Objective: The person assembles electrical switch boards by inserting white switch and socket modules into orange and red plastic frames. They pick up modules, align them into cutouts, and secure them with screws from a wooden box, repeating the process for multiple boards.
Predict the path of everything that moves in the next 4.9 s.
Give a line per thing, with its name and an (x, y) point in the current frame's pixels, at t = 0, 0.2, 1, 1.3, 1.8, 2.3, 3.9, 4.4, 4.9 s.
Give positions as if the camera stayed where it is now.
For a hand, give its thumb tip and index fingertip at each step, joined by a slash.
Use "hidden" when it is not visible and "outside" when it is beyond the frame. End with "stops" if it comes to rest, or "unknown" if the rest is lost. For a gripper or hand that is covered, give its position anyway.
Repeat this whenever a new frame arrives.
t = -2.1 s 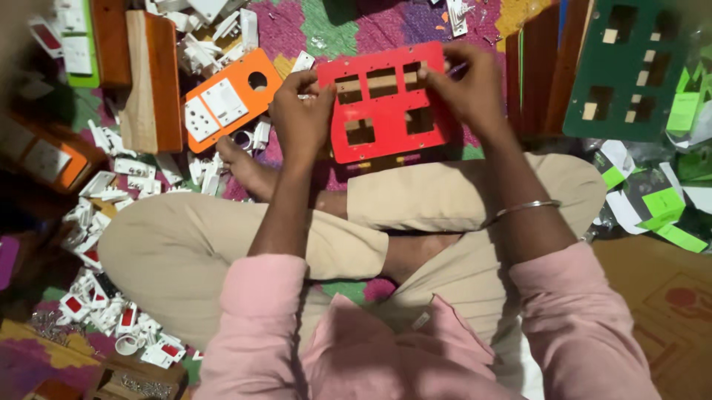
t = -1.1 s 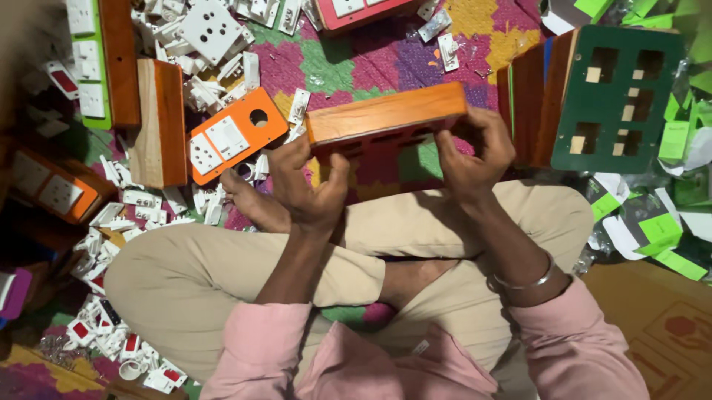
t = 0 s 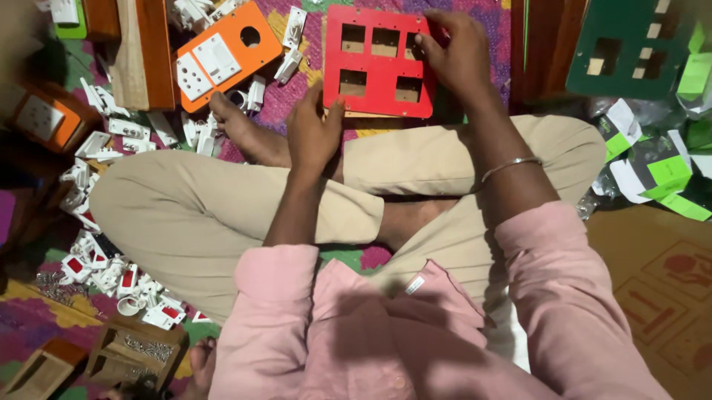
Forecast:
red faceplate with five cutouts: (378, 63) (377, 64) (371, 45) (469, 68) (394, 40) (367, 73) (366, 81) stops
open wooden box with orange sides: (378, 73) (377, 72) (364, 57) (433, 7) (388, 28) (376, 47) (367, 97) stops
left hand: (342, 96)/(323, 75) (340, 82)/(321, 60) (331, 57)/(297, 24) (330, 48)/(312, 18) (389, 85)/(367, 62) (335, 105)/(285, 87) (575, 117)/(617, 74) (673, 153)/(708, 130) (470, 124)/(444, 70)
right hand: (413, 31)/(425, 5) (407, 29)/(409, 2) (410, 25)/(413, 8) (439, 11)/outside (426, 51)/(438, 40) (407, 59)/(430, 30) unknown

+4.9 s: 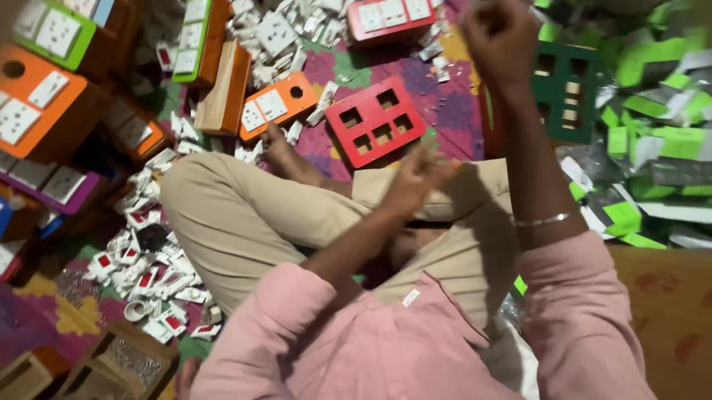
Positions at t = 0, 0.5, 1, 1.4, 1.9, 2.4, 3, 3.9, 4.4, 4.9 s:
large square white socket module: (274, 33) (274, 33) (274, 33) (274, 33) (274, 33) (274, 33) (274, 33) (281, 55) hidden hidden
left hand: (453, 162)/(433, 133) (362, 152)/(347, 131) (367, 163)/(336, 134) (373, 166)/(336, 136) (380, 155)/(347, 124) (368, 167)/(336, 135) (371, 169)/(346, 136) (288, 91)/(271, 59) (261, 49)/(251, 33) (240, 21)/outside
right hand: (441, 31)/(448, 29) (399, 110)/(402, 101) (409, 140)/(419, 130) (410, 136)/(422, 128) (413, 134)/(429, 110) (401, 142)/(413, 116) (403, 142)/(416, 122) (414, 137)/(426, 113) (416, 145)/(427, 118) (416, 148)/(428, 121)

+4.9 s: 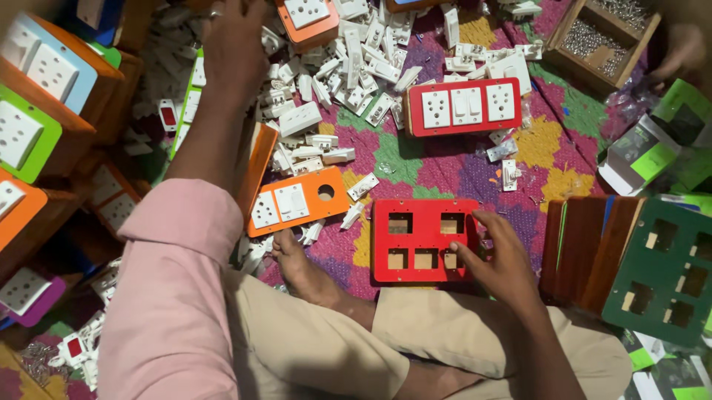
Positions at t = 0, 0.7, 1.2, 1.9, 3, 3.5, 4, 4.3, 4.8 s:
red faceplate with five cutouts: (426, 240) (426, 240) (426, 240) (412, 218) (409, 249) (417, 262) (458, 313) (452, 342) (407, 315)
white switch module: hidden (290, 59) (408, 247) (469, 233) (419, 301) (437, 319) (627, 351) (544, 315) (526, 322)
left hand: (272, 52)/(271, 26) (288, 65)/(282, 53) (407, 259)/(401, 237) (378, 220)/(362, 201) (350, 301)/(356, 237) (351, 312)/(362, 278) (375, 333)/(392, 301) (377, 334)/(381, 288) (332, 285)/(349, 267)
right hand: (455, 245)/(475, 212) (453, 239)/(474, 207) (452, 244)/(440, 230) (490, 227)/(486, 226) (445, 333)/(443, 319) (469, 346)/(461, 333) (617, 382)/(603, 353) (561, 345)/(553, 329) (547, 358)/(547, 345)

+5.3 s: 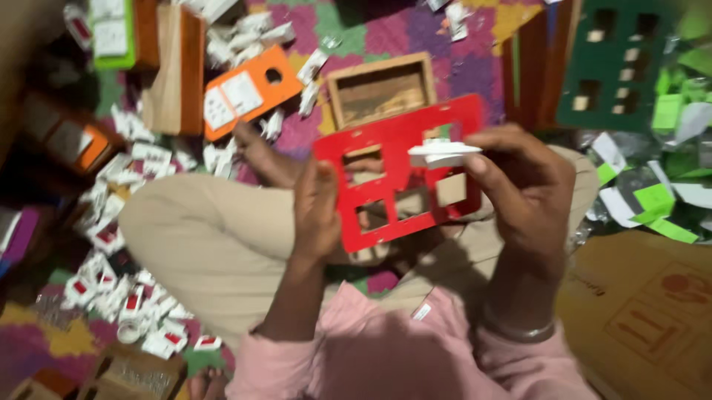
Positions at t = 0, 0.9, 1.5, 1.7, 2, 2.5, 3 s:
red faceplate with five cutouts: (400, 172) (430, 200) (433, 193) (432, 195) (430, 197) stops
white switch module: (443, 153) (384, 181) (388, 185) (388, 186) (384, 191) stops
left hand: (322, 167)/(342, 152) (391, 196)/(391, 166) (379, 187)/(388, 166) (377, 189)/(388, 173) (376, 191)/(387, 174) (375, 189)/(385, 174) (370, 184)/(381, 174)
right hand: (471, 165)/(469, 145) (395, 188)/(389, 160) (385, 220)/(407, 162) (386, 215)/(400, 162) (383, 221)/(391, 166) (384, 227)/(386, 168) (383, 221)/(384, 165)

